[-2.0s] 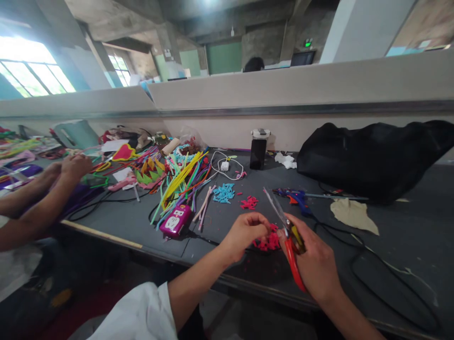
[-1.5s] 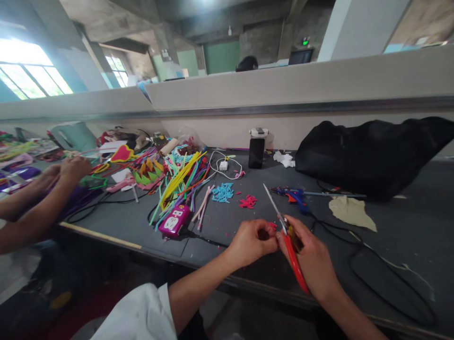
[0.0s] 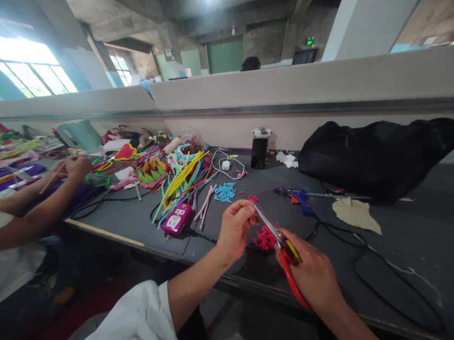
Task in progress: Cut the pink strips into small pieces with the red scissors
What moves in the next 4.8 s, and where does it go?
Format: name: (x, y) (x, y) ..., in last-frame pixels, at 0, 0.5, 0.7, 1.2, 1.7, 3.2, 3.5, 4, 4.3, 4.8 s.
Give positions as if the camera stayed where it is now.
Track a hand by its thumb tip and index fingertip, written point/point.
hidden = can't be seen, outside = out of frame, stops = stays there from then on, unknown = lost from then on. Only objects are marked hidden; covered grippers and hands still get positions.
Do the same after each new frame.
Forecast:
red-handled scissors: (282, 246) (282, 247) (282, 247) (299, 240) (302, 239) (281, 247) (282, 247) (300, 242) (312, 240) (308, 243)
small pink strip piece: (254, 207) (254, 206) (254, 205) hidden hidden (254, 205) (255, 205) (245, 202) hidden hidden
left hand: (256, 207)/(254, 211) (256, 207)/(254, 211) (256, 207)/(254, 210) (283, 252)/(281, 252) (281, 244)/(280, 246) (257, 208)/(254, 211) (257, 209)/(255, 211) (244, 206)/(248, 203) (256, 218)/(261, 217) (262, 229)/(263, 231)
right hand: (284, 249)/(276, 230) (286, 249)/(276, 231) (284, 248)/(276, 231) (289, 238)/(287, 224) (288, 237)/(288, 223) (279, 247)/(276, 231) (278, 246)/(275, 232) (292, 239)/(293, 227) (303, 238)/(305, 225) (300, 240)/(301, 228)

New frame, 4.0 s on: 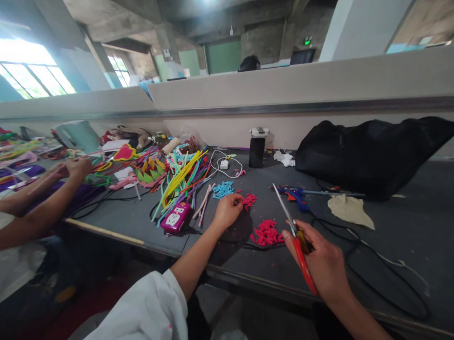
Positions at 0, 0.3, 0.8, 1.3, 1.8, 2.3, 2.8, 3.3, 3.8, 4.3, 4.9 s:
red-handled scissors: (295, 237) (307, 236) (303, 238) (296, 241) (286, 242) (286, 241) (288, 244) (295, 239) (289, 243) (297, 239) (293, 241)
small pink strip piece: hidden hidden hidden (262, 213) (257, 203) (256, 204) (257, 205) (274, 237) (279, 243) (281, 240) (260, 207)
left hand: (242, 204)/(246, 201) (253, 215)/(258, 215) (259, 226)/(260, 228) (262, 219)/(262, 219) (259, 206)/(256, 206) (260, 210)/(258, 209) (259, 209)/(258, 210) (273, 239)/(276, 240) (276, 255)/(279, 255) (277, 247)/(279, 246) (264, 215)/(262, 214)
right hand: (288, 235)/(289, 223) (298, 233)/(300, 221) (295, 236)/(297, 224) (290, 238)/(290, 226) (285, 243)/(282, 228) (291, 245)/(282, 230) (293, 246)/(283, 231) (288, 239)/(289, 225) (285, 244)/(279, 226) (290, 239)/(289, 224) (285, 239)/(287, 225)

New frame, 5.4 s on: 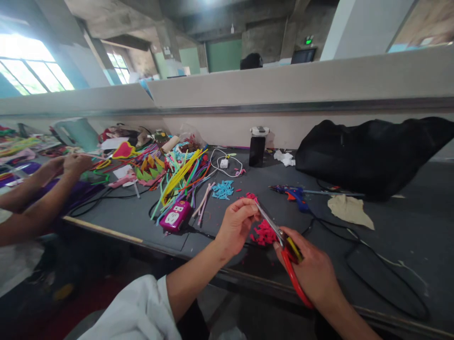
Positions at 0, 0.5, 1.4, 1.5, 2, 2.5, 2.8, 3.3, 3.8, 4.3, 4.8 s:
red-handled scissors: (284, 246) (283, 249) (283, 251) (283, 251) (283, 250) (283, 248) (292, 241) (295, 240) (298, 234) (284, 245) (282, 249)
small pink strip piece: (257, 205) (256, 203) (257, 205) (257, 205) (257, 205) (258, 205) (264, 211) (279, 242) (281, 238) (255, 202) (257, 205)
left hand: (258, 208)/(257, 209) (259, 209)/(258, 209) (259, 210)/(258, 208) (259, 210)/(258, 208) (260, 210)/(258, 209) (259, 210)/(258, 209) (265, 218)/(264, 216) (283, 251)/(279, 251) (279, 246)/(281, 248) (258, 208)/(256, 209) (260, 210)/(258, 210)
right hand: (279, 244)/(278, 230) (278, 247)/(275, 235) (275, 248)/(273, 239) (275, 248)/(272, 240) (276, 247)/(273, 237) (277, 246)/(273, 237) (282, 239)/(281, 228) (286, 239)/(283, 223) (285, 232)/(286, 220) (275, 245)/(277, 231) (271, 247)/(272, 234)

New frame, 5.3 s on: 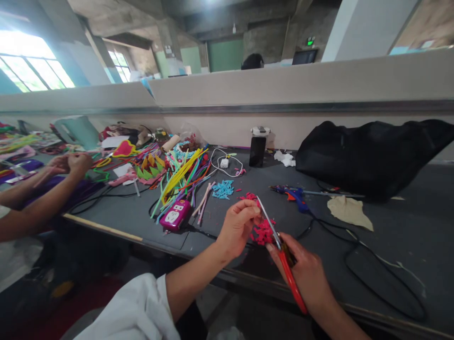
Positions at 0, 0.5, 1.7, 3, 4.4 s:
red-handled scissors: (281, 249) (296, 240) (286, 243) (279, 249) (295, 238)
small pink strip piece: (259, 206) (273, 225) (257, 205) (256, 203) (281, 238)
left hand: (260, 210)/(258, 209) (273, 232)/(272, 231) (258, 210)/(257, 209) (258, 207)/(256, 207) (279, 249)/(280, 250)
right hand: (271, 246)/(273, 238) (281, 236)/(282, 224) (276, 239)/(279, 225) (271, 247)/(270, 236) (286, 241)/(282, 226)

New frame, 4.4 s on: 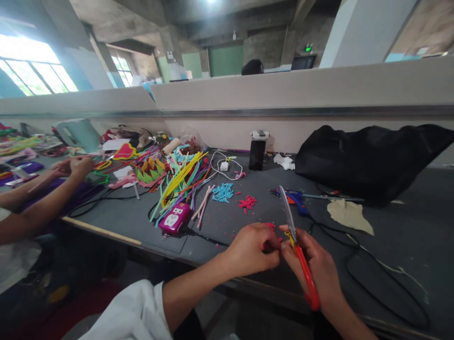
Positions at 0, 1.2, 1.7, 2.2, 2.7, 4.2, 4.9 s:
red-handled scissors: (295, 243) (280, 253) (279, 252) (279, 253) (282, 251) (299, 243) (291, 246)
small pink strip piece: (280, 242) (254, 208) (255, 208) (256, 209) (255, 209) hidden hidden
left hand: (278, 253)/(280, 255) (258, 212)/(256, 212) (259, 213)/(257, 212) (259, 214)/(257, 213) (257, 212)/(256, 213) (258, 231)/(261, 231) (259, 219)/(259, 219)
right hand: (285, 245)/(282, 230) (275, 250)/(273, 236) (273, 251)/(271, 237) (274, 252)/(270, 239) (274, 249)/(272, 240) (287, 242)/(286, 233) (281, 245)/(282, 233)

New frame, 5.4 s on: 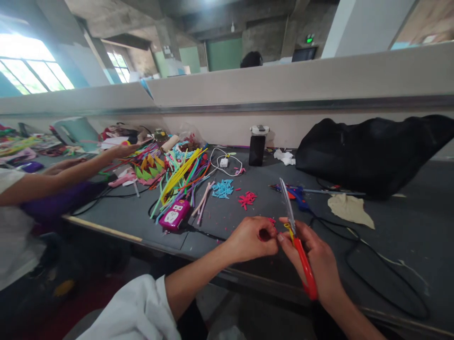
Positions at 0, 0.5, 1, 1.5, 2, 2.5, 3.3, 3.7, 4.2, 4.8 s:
red-handled scissors: (295, 236) (295, 238) (279, 245) (279, 248) (279, 249) (279, 248) (295, 239) (299, 236) (293, 240) (278, 246)
small pink strip piece: (277, 240) (274, 231) (251, 199) (253, 203) (254, 203) (255, 202) (278, 239) (281, 237) (260, 209) (252, 201)
left hand: (276, 243)/(277, 242) (275, 235)/(273, 233) (253, 205)/(251, 205) (256, 208)/(253, 207) (257, 208)/(253, 207) (257, 209)/(254, 208) (276, 249)/(274, 248) (279, 245)/(281, 246) (262, 214)/(263, 216) (255, 206)/(254, 207)
right hand: (286, 235)/(282, 222) (284, 238)/(283, 222) (275, 245)/(272, 229) (274, 246)/(272, 233) (276, 248)/(272, 233) (276, 246)/(272, 234) (284, 240)/(283, 224) (286, 236)/(287, 222) (281, 238)/(282, 225) (274, 245)/(272, 231)

